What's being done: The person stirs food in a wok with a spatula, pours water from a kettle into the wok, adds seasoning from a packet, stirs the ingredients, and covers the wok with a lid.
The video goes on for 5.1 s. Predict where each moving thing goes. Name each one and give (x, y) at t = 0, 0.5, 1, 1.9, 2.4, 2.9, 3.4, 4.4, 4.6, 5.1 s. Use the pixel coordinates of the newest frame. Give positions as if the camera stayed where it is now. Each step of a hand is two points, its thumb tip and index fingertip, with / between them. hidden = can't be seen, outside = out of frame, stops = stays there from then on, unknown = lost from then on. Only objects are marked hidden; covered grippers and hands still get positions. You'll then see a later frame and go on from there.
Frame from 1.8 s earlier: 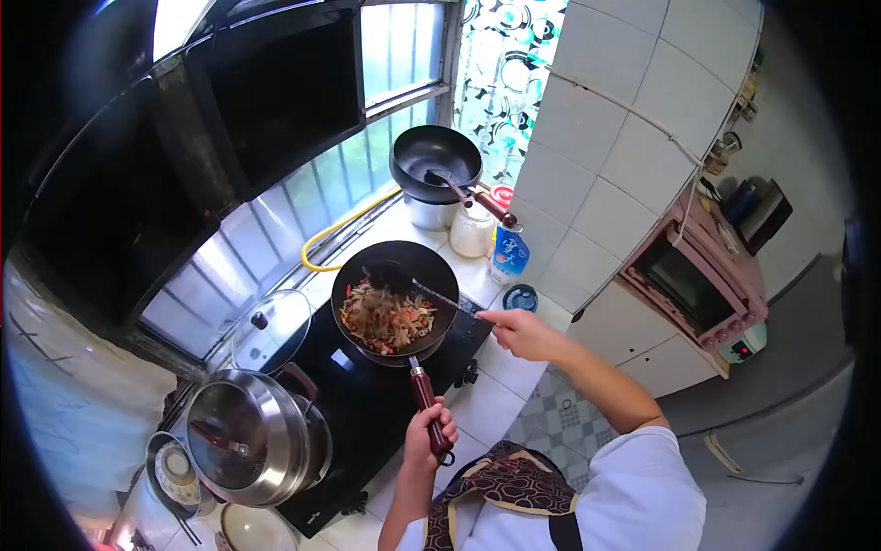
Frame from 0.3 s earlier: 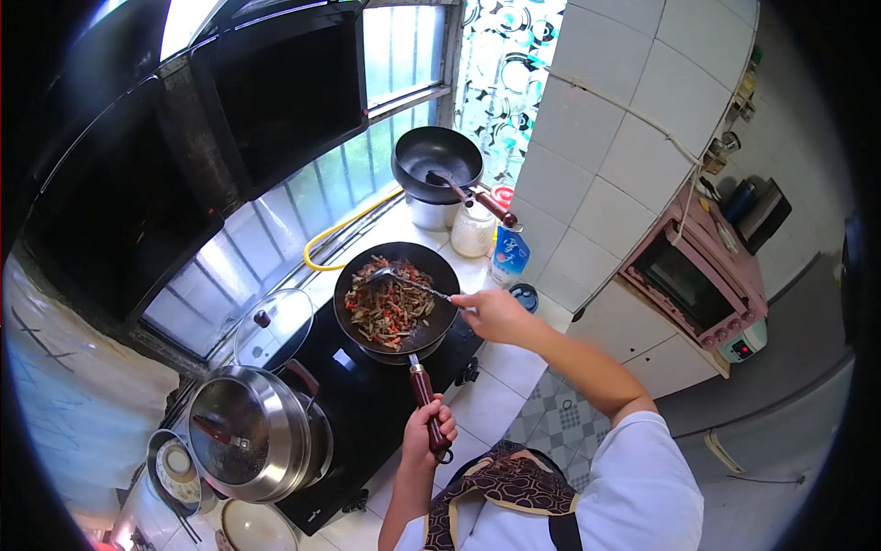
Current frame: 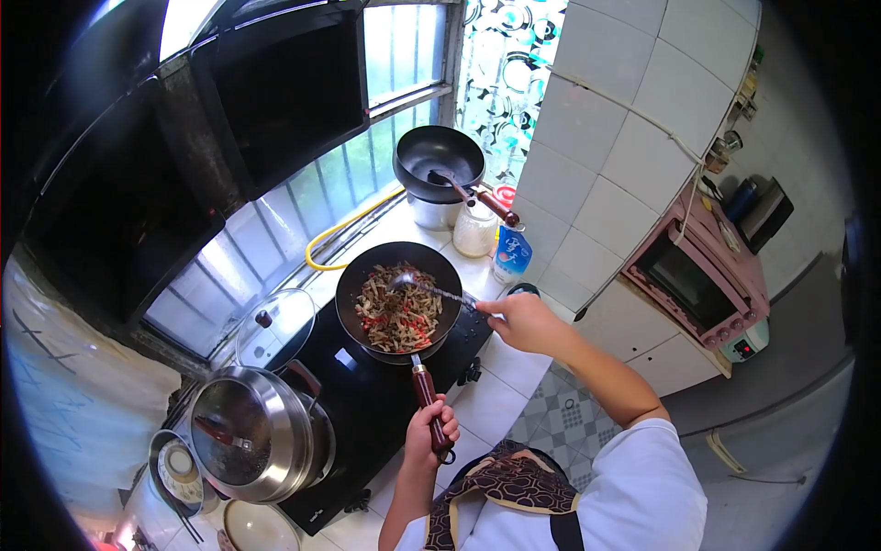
black wok with red-brown handle: (399, 299) (399, 298) (398, 297) (400, 298) (398, 297) (399, 295) (401, 297) (416, 305) stops
long metal spatula: (436, 291) (448, 301) (434, 272) (447, 319) (413, 305) (424, 280) (447, 313) stops
left hand: (437, 403)/(441, 397) (438, 404)/(442, 397) (437, 404)/(441, 397) (437, 404)/(441, 397) (434, 404)/(440, 397) (434, 405)/(440, 398) (417, 413)/(437, 404) (438, 426)/(424, 404) (438, 420)/(423, 400) (436, 422)/(426, 407)
right hand: (493, 320)/(482, 309) (490, 327)/(479, 323) (473, 301)/(462, 293) (522, 326)/(512, 323) (481, 322)/(473, 318) (492, 310)/(476, 294) (528, 311)/(551, 276) (547, 402)/(546, 398) (556, 408)/(557, 404) (523, 385)/(525, 379)

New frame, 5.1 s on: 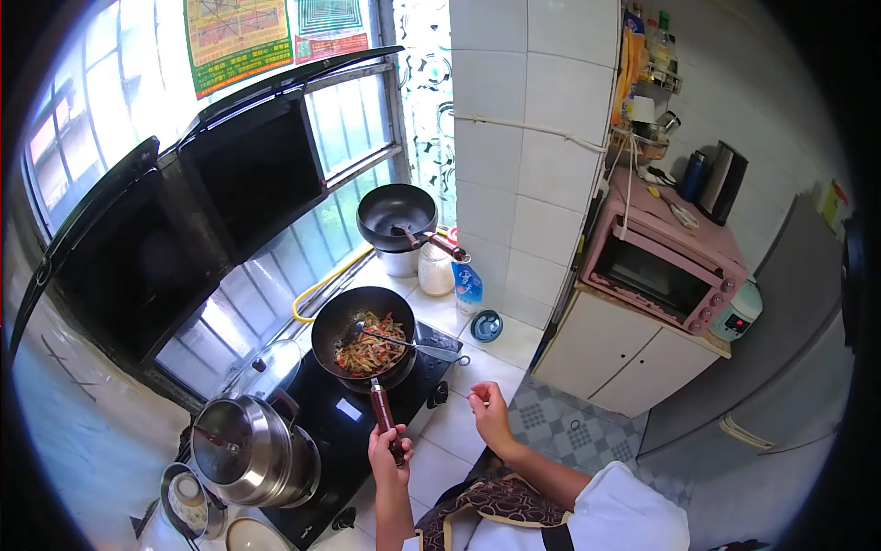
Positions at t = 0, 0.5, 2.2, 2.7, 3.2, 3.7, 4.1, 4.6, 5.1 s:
long metal spatula: (403, 343) (403, 343) (403, 343) (403, 343) (403, 343) (403, 343) (400, 341) (394, 343) (412, 321)
right hand: (473, 395)/(475, 390) (461, 416)/(465, 408) unknown

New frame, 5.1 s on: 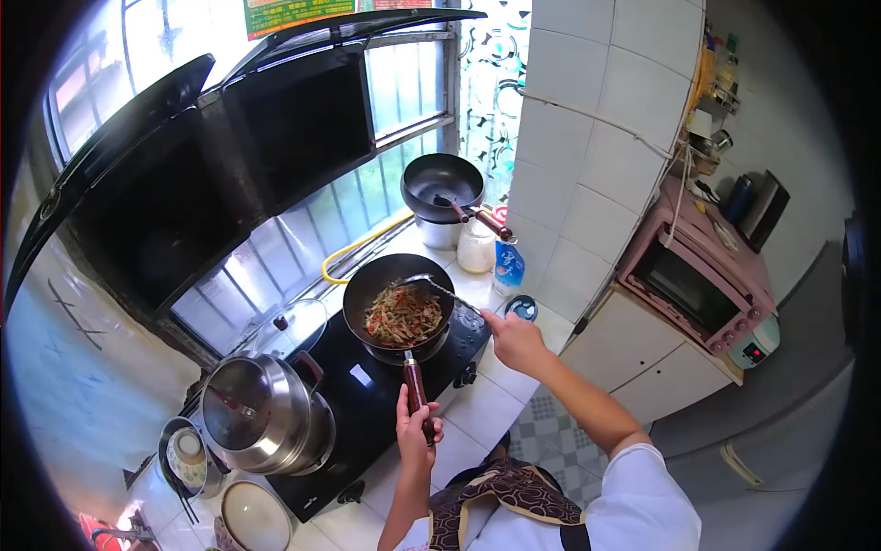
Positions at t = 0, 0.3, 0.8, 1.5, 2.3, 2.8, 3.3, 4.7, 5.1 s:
long metal spatula: (453, 296) (450, 306) (439, 280) (435, 324) (444, 267) (429, 286) (425, 267) (446, 279) (443, 290)
left hand: (426, 409)/(406, 387) (427, 410)/(405, 387) (430, 409)/(409, 387) (429, 410)/(408, 388) (430, 408)/(415, 389) (426, 403)/(427, 391) (429, 403)/(432, 393) stops
right hand: (497, 332)/(487, 314) (471, 332)/(470, 335) (492, 305)/(483, 299) (454, 331)/(462, 333) (484, 270)/(483, 270) (478, 296)/(478, 293) (455, 263)/(454, 262) (494, 302)/(501, 298) (491, 310)/(497, 303)

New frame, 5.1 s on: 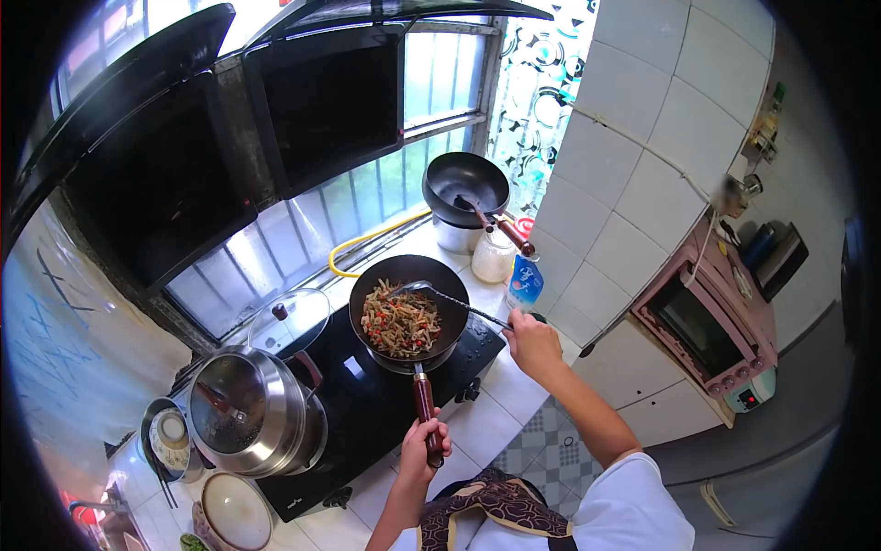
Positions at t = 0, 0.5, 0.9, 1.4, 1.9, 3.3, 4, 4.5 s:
long metal spatula: (461, 304) (465, 300) (460, 293) (443, 328) (464, 341) (448, 348) stops
steel electric kettle: (782, 260) (782, 260) (782, 260) (782, 260) (782, 260) (782, 260) (782, 261) (814, 267)
left hand: (434, 422)/(438, 411) (432, 420)/(438, 411) (418, 417)/(430, 412) (417, 417)/(431, 412) (418, 417)/(431, 413) (526, 417)/(531, 409) (612, 362)/(611, 357) (615, 359)/(616, 358)
right hand: (508, 333)/(516, 325) (507, 331)/(515, 325) (492, 315)/(494, 313) (498, 332)/(492, 325) (526, 347)/(527, 349) (754, 293)/(753, 295) (797, 249)/(795, 258) (834, 276)/(832, 284)

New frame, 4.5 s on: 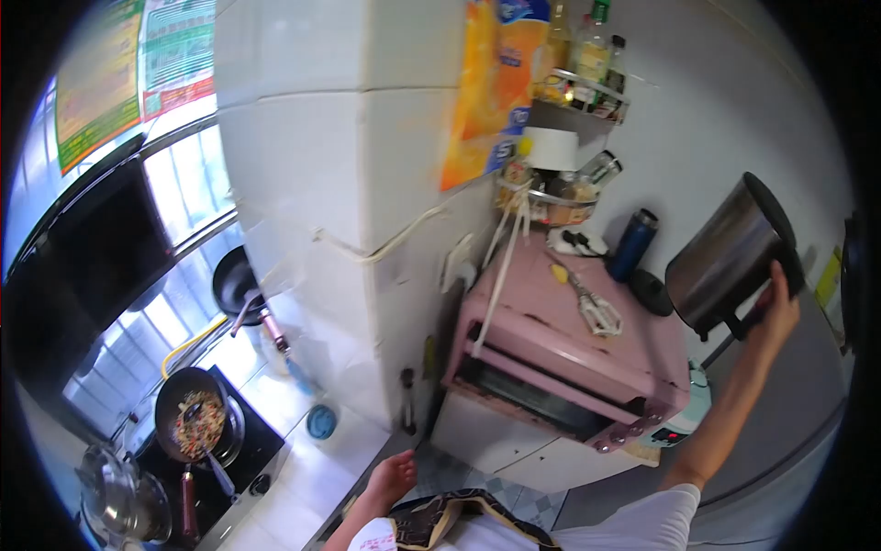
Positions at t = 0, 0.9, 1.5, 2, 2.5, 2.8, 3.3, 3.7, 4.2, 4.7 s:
steel electric kettle: (730, 258) (203, 438) (216, 433) (217, 439) (219, 445) (210, 445) (253, 465) (618, 389) (690, 255) (676, 251)
left hand: (403, 454)/(407, 452) (262, 535)/(268, 527) (251, 528)/(256, 521) (253, 531)/(258, 524) (257, 538)/(262, 530) (256, 539)/(261, 530) (297, 541)/(306, 534) (367, 506)/(376, 499) (430, 468)/(436, 463) (431, 458)/(437, 454)
right hand: (777, 260)/(775, 274) (195, 429)/(205, 428) (188, 409)/(200, 404) (190, 413)/(200, 407) (185, 416)/(195, 413) (183, 417)/(193, 415) (283, 475)/(296, 488) (731, 391)/(720, 412) (719, 241)/(719, 249) (703, 229)/(702, 239)

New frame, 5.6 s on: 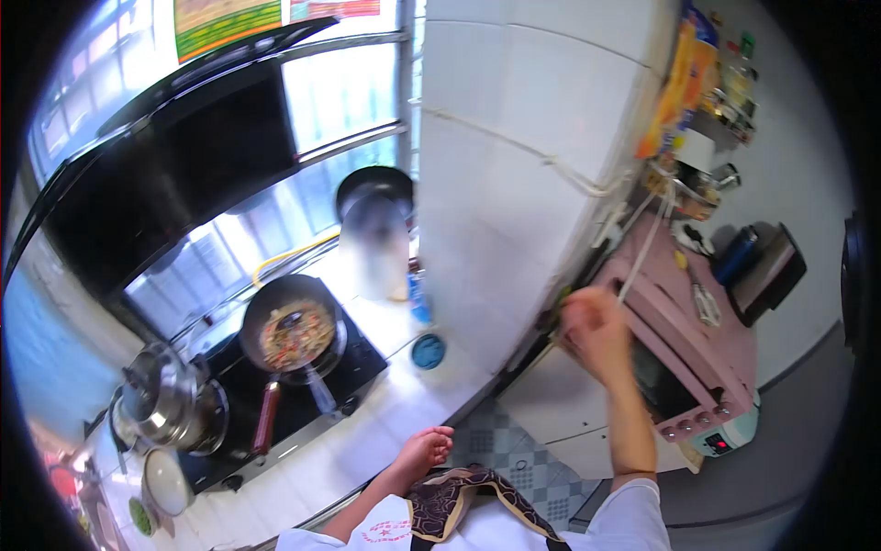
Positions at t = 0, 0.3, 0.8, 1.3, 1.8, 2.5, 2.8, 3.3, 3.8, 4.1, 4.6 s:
long metal spatula: (308, 366) (308, 366) (308, 366) (308, 366) (308, 366) (308, 366) (308, 366) (302, 355) (279, 335) (268, 337) (279, 329)
left hand: (445, 440)/(450, 431) (333, 458)/(339, 452) (321, 455)/(333, 452) (448, 441)/(456, 438) (602, 383)/(598, 382) (586, 392)/(589, 391) (489, 418)/(494, 414) (269, 438)/(286, 437) (265, 424)/(285, 420) stops
right hand: (575, 311)/(573, 308) (313, 406)/(329, 378) (389, 349)/(403, 332) (759, 242)/(767, 235) (771, 224)/(775, 235) (798, 198)/(805, 205) (660, 221)/(664, 223) (314, 401)/(326, 368) (308, 361)/(305, 345) (317, 353)/(309, 342) (318, 346)/(319, 340)

